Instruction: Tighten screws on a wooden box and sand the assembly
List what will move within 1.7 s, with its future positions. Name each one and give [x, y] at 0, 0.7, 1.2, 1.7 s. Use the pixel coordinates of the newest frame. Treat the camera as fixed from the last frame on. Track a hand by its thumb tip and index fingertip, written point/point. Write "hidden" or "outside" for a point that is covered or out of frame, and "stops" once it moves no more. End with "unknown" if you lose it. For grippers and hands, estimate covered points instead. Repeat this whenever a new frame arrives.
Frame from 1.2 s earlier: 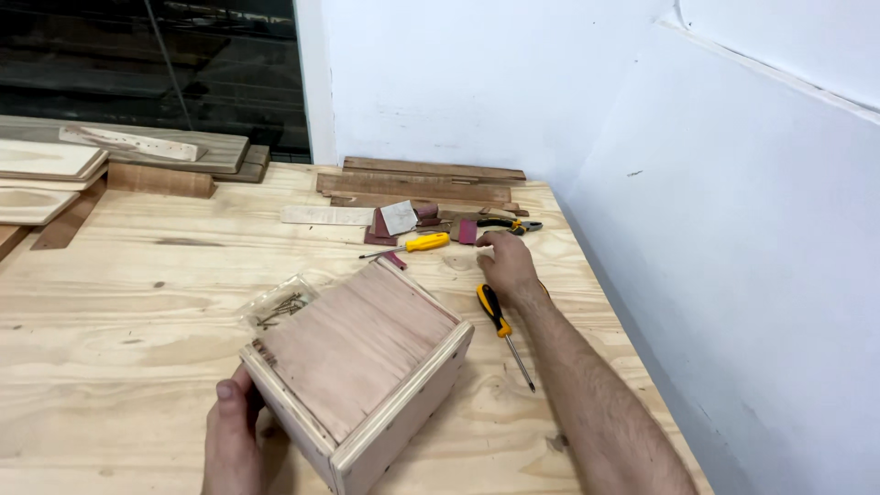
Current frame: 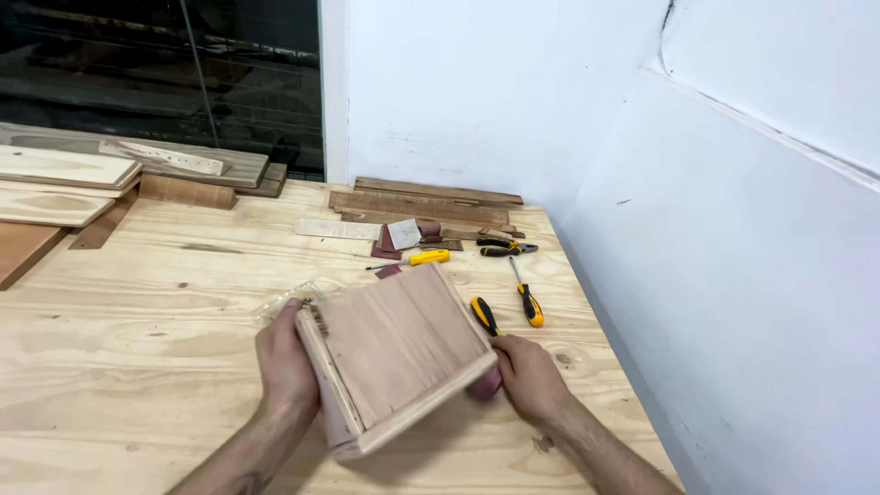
plywood box: [390, 357] [440, 361] [408, 354] [407, 351]
small maroon sandpaper piece: [484, 384] [534, 333] [551, 335] [454, 368]
left hand: [294, 302]/[315, 328] [364, 292]/[368, 328] [314, 314]/[347, 312] [302, 314]/[353, 326]
right hand: [501, 352]/[485, 347] [549, 327]/[538, 320] [567, 347]/[550, 324] [463, 405]/[441, 379]

